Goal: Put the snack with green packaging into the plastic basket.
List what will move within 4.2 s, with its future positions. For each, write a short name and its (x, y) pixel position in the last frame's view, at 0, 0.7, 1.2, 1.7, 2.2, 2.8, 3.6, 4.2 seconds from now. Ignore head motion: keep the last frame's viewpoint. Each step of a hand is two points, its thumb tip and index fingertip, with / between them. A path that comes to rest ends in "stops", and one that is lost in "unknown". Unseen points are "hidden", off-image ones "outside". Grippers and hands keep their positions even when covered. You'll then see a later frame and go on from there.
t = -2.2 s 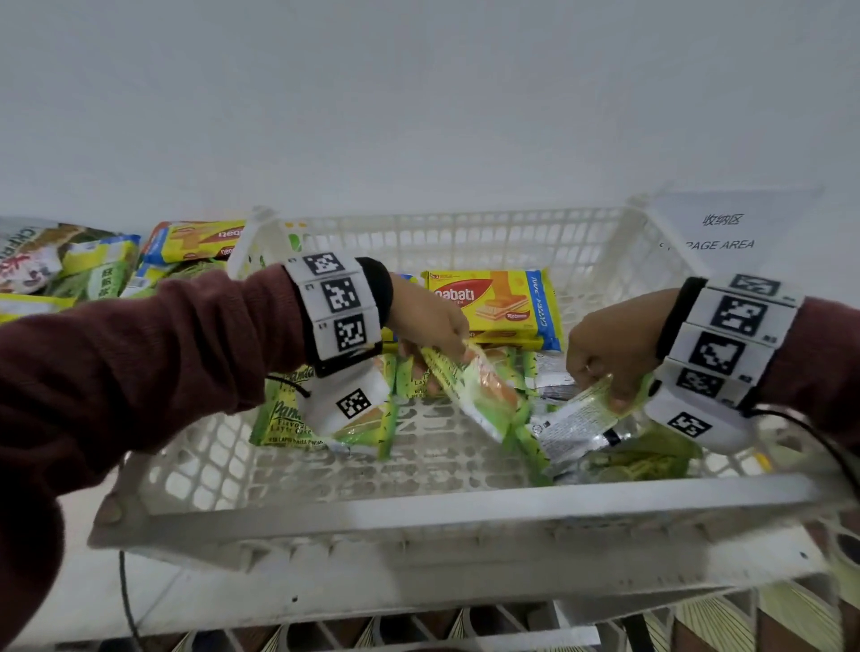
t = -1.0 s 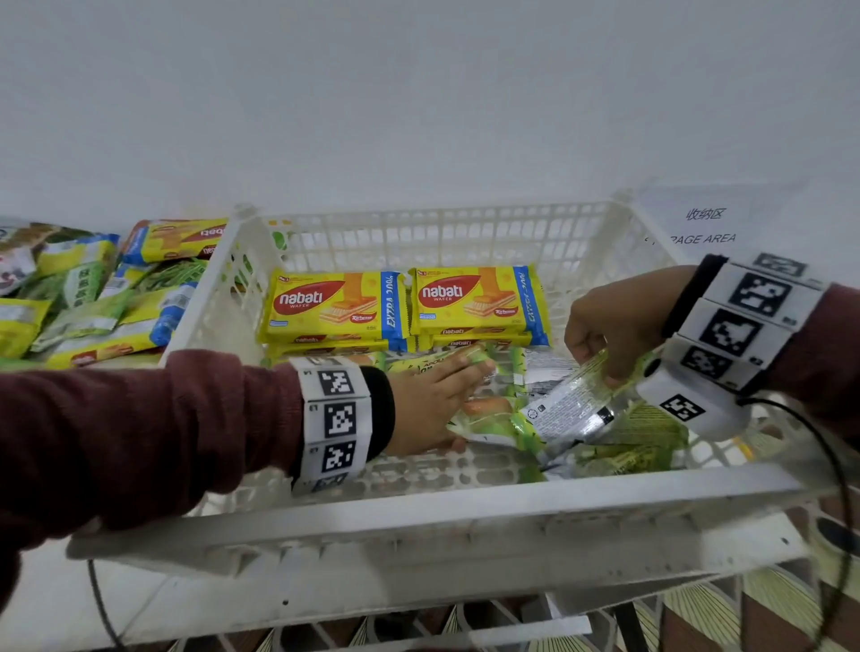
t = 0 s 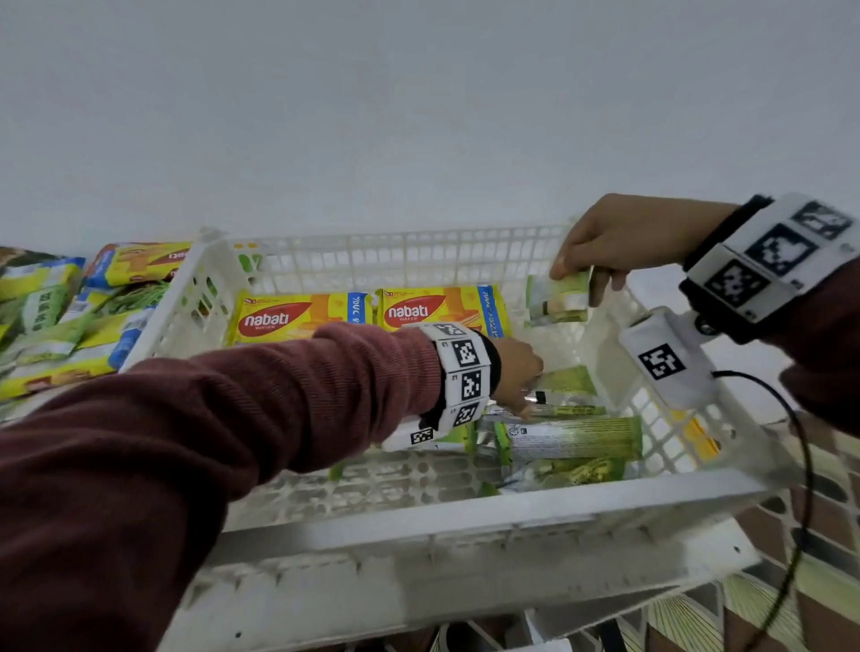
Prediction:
green Pandan cake packet: (558, 298) (486, 218) (371, 416) (340, 397) (267, 491) (239, 505) stops
green Pandan cake packet: (558, 390) (399, 278) (275, 335) (259, 323) (231, 292) (297, 313) (407, 482) (399, 479)
green Pandan cake packet: (571, 438) (571, 438) (571, 438) (571, 438) (571, 438) (571, 438) (571, 438) (546, 385)
left hand: (530, 409)/(525, 373) (390, 277)/(383, 284) (291, 297)/(288, 320) (291, 301)/(245, 293) (268, 279)/(216, 267) (327, 286)/(341, 270) (438, 446)/(441, 436) (484, 422)/(501, 385)
right hand: (554, 268)/(555, 285) (496, 200)/(493, 185) (404, 372)/(388, 355) (346, 365)/(331, 373) (337, 475)/(274, 485) (391, 391)/(344, 412) (521, 456)/(501, 429) (530, 369)/(500, 363)

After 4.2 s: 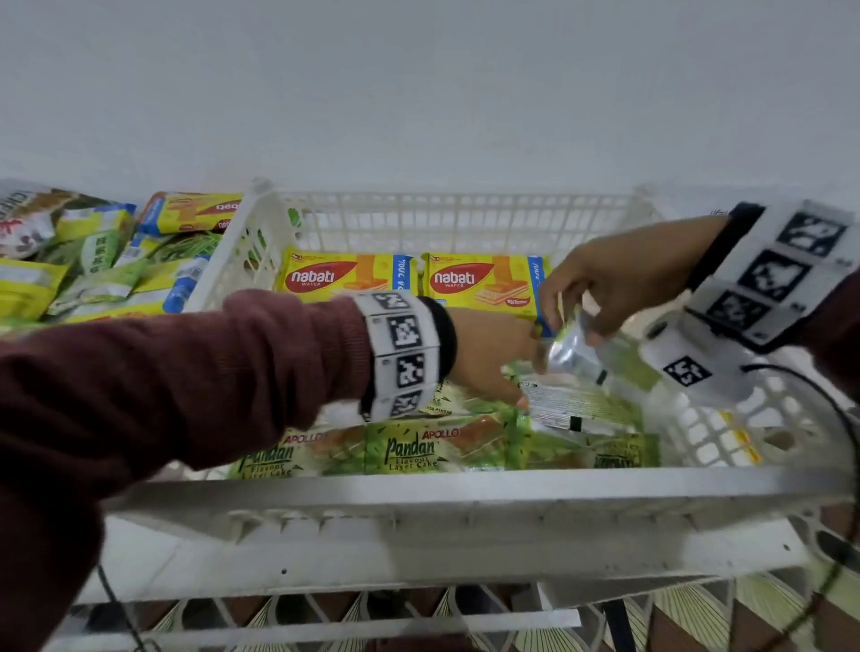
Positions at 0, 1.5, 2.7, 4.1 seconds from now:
green Pandan cake packet: (605, 363) (456, 342) (449, 351) (482, 347)
green Pandan cake packet: (571, 407) (351, 351) (346, 376) hidden
green Pandan cake packet: (591, 452) (591, 452) (591, 452) (584, 417)
left hand: (532, 396)/(549, 359) (344, 335)/(357, 320) (340, 343)/(372, 327) (480, 427)/(510, 408)
right hand: (587, 346)/(556, 337) (454, 340)/(447, 321) (469, 344)/(436, 341) (602, 391)/(589, 381)

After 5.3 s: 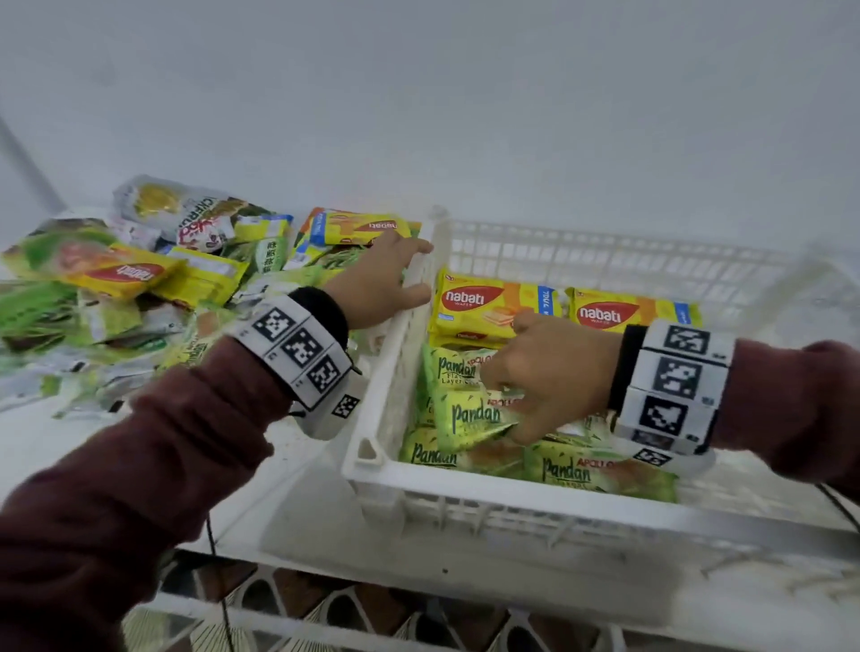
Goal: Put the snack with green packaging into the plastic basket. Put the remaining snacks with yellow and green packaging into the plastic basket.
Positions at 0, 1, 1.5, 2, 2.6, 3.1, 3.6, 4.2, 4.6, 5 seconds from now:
green Pandan cake packet: hidden hidden (226, 333) (226, 333) (224, 312) (236, 302) (230, 289) (204, 181) (204, 46) (433, 10)
yellow Nabati wafer pack: (199, 278) (199, 278) (199, 278) hidden hidden hidden hidden (190, 243) (218, 175) (411, 208)
yellow Nabati wafer pack: hidden (310, 348) (310, 348) (310, 348) (297, 335) (301, 309) (301, 302) (250, 198) (369, 127) (679, 201)
green pea snack packet: hidden hidden hidden hidden hidden hidden hidden hidden (428, 193) (824, 275)
left hand: (429, 288)/(432, 247) (287, 286)/(293, 264) (152, 346)/(194, 267) (192, 355)/(236, 272) (191, 333)/(222, 267) (201, 325)/(248, 264) (208, 312)/(243, 256) (213, 222)/(225, 193) (276, 129)/(286, 79) (519, 152)/(531, 91)
right hand: (493, 437)/(495, 388) (440, 303)/(417, 258) (226, 315)/(219, 240) (281, 341)/(263, 289) (275, 366)/(271, 294) (280, 327)/(268, 282) (283, 317)/(270, 276) (222, 214)/(255, 158) (389, 104)/(363, 91) (720, 164)/(716, 161)

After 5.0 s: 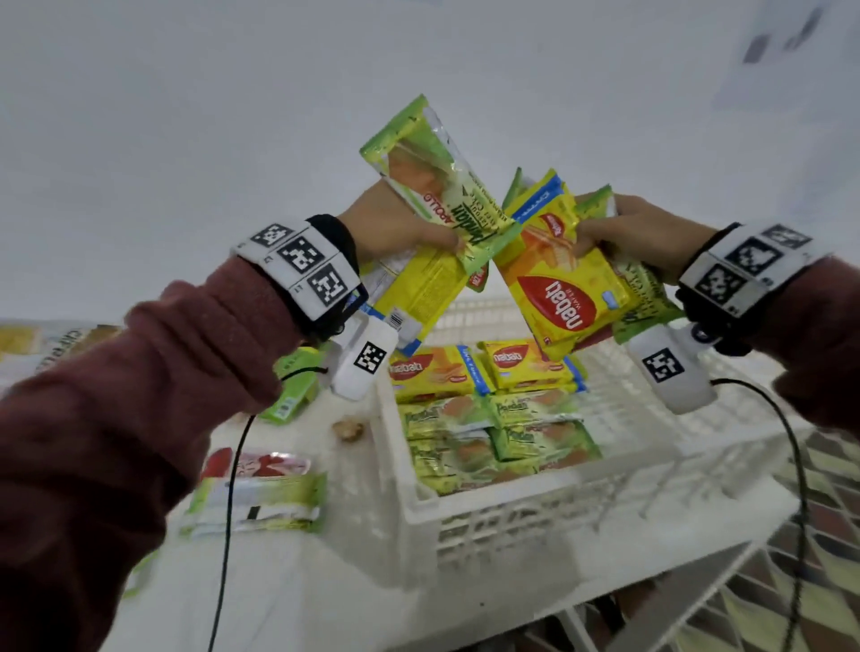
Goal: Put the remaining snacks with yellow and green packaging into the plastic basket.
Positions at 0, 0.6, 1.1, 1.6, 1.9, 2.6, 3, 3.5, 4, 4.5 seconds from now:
green Pandan cake packet: (437, 182) (583, 298) (603, 348) (655, 384) stops
yellow Nabati wafer pack: (417, 296) (599, 380) (618, 413) (622, 417) (622, 425) (652, 329) (696, 294) (728, 263) (577, 285) (445, 360)
yellow Nabati wafer pack: (558, 269) (645, 359) (640, 392) (645, 393) (641, 391) (634, 386) (631, 383) (654, 355) (512, 251) (449, 255)
pink snack pouch: (598, 333) (690, 385) (691, 404) stops
green pea snack packet: (642, 296) (694, 344) hidden hidden hidden hidden hidden (601, 364) stops
left hand: (482, 252)/(467, 216) (630, 339)/(592, 332) (621, 383)/(598, 380) (547, 315)/(530, 322) (505, 294)/(483, 295) (573, 371)/(569, 367) (605, 392)/(608, 352) (620, 337)/(623, 324) (505, 210)/(497, 209) (422, 221)/(435, 178)
right hand: (573, 247)/(574, 246) (636, 327)/(666, 333) (653, 342)/(652, 315) (600, 315)/(575, 314) (596, 412)/(547, 411) (654, 316)/(631, 311) (705, 281)/(692, 274) (768, 240)/(700, 245) (573, 266)/(557, 250) (454, 343)/(450, 334)

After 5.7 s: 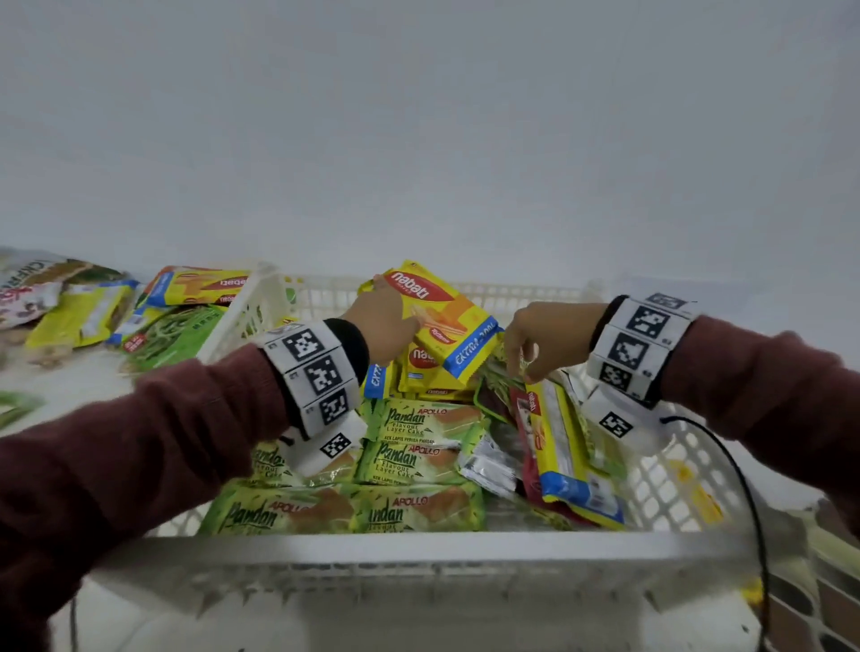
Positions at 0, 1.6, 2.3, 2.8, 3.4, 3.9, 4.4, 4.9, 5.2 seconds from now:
green Pandan cake packet: (598, 430) (598, 430) (605, 436) (527, 342) (445, 367) (302, 425) (295, 475) stops
yellow Nabati wafer pack: (437, 320) (441, 348) stops
yellow Nabati wafer pack: (567, 450) (580, 463) (566, 440) (423, 252) (370, 345) (330, 335) stops
pink snack pouch: (531, 464) (531, 464) (531, 464) (531, 464) (531, 464) (531, 464) (531, 464) (540, 463) (557, 467)
left hand: (421, 312)/(377, 270) (572, 409)/(531, 408) (566, 405)/(543, 394) (412, 262)/(411, 239) (344, 367)/(356, 331) (315, 280)/(310, 250) (362, 289)/(364, 297) (459, 460)/(496, 434) (467, 401)/(434, 408)
right hand: (527, 375)/(510, 371) (591, 340)/(559, 322) (575, 370)/(582, 365) (551, 299)/(529, 279) (485, 350)/(454, 329) (341, 412)/(323, 386) (381, 410)/(380, 405) (535, 437)/(507, 411) (550, 443)/(514, 422)

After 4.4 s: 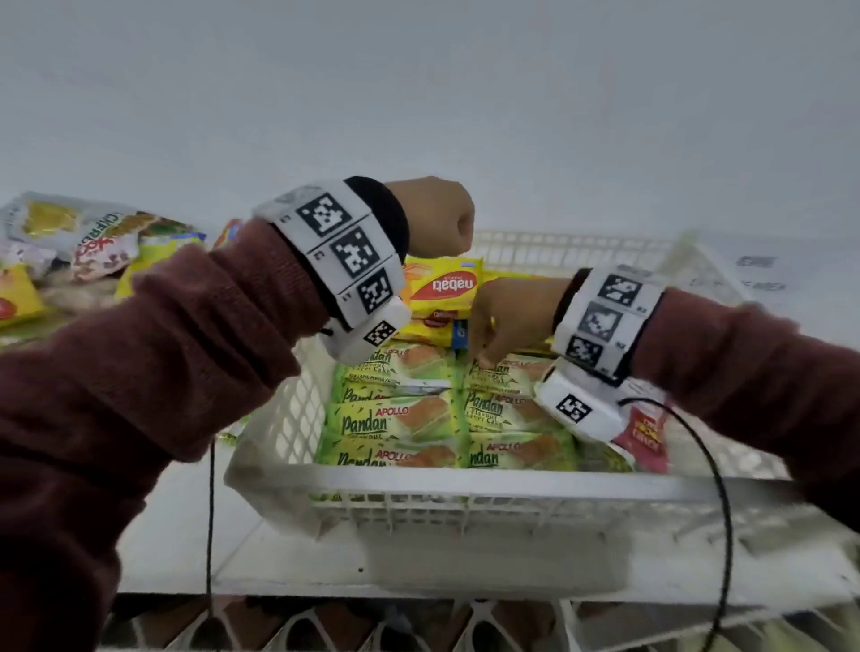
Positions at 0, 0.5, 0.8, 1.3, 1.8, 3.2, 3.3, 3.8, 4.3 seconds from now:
green Pandan cake packet: (580, 418) (583, 423) (593, 408) (517, 387) (546, 420) (521, 414) stops
green Pandan cake packet: hidden (607, 312) (607, 312) (607, 312) (607, 312) (452, 339) (398, 357) (409, 365) (409, 365)
pink snack pouch: (642, 433) (653, 414) (668, 419) (666, 425) (668, 424) (663, 437) (663, 437) (663, 437) (686, 432)
green pea snack packet: (606, 345) (606, 345) (606, 345) (606, 345) (606, 345) (606, 345) (606, 345) (606, 345) (618, 328)
left hand: (464, 236)/(461, 245) (550, 410)/(583, 387) (565, 352)/(533, 359) (538, 345)/(525, 350) (575, 396)/(525, 384) (433, 217)/(424, 198) (424, 219)/(417, 202) (538, 281)/(533, 261) (645, 412)/(621, 401)
right hand: (477, 360)/(472, 355) (629, 390)/(593, 365) (643, 397)/(599, 376) (625, 394)/(596, 384) (638, 389)/(607, 382) (432, 348)/(417, 307) (388, 372)/(375, 328) (589, 319)/(571, 297) (586, 340)/(581, 290)

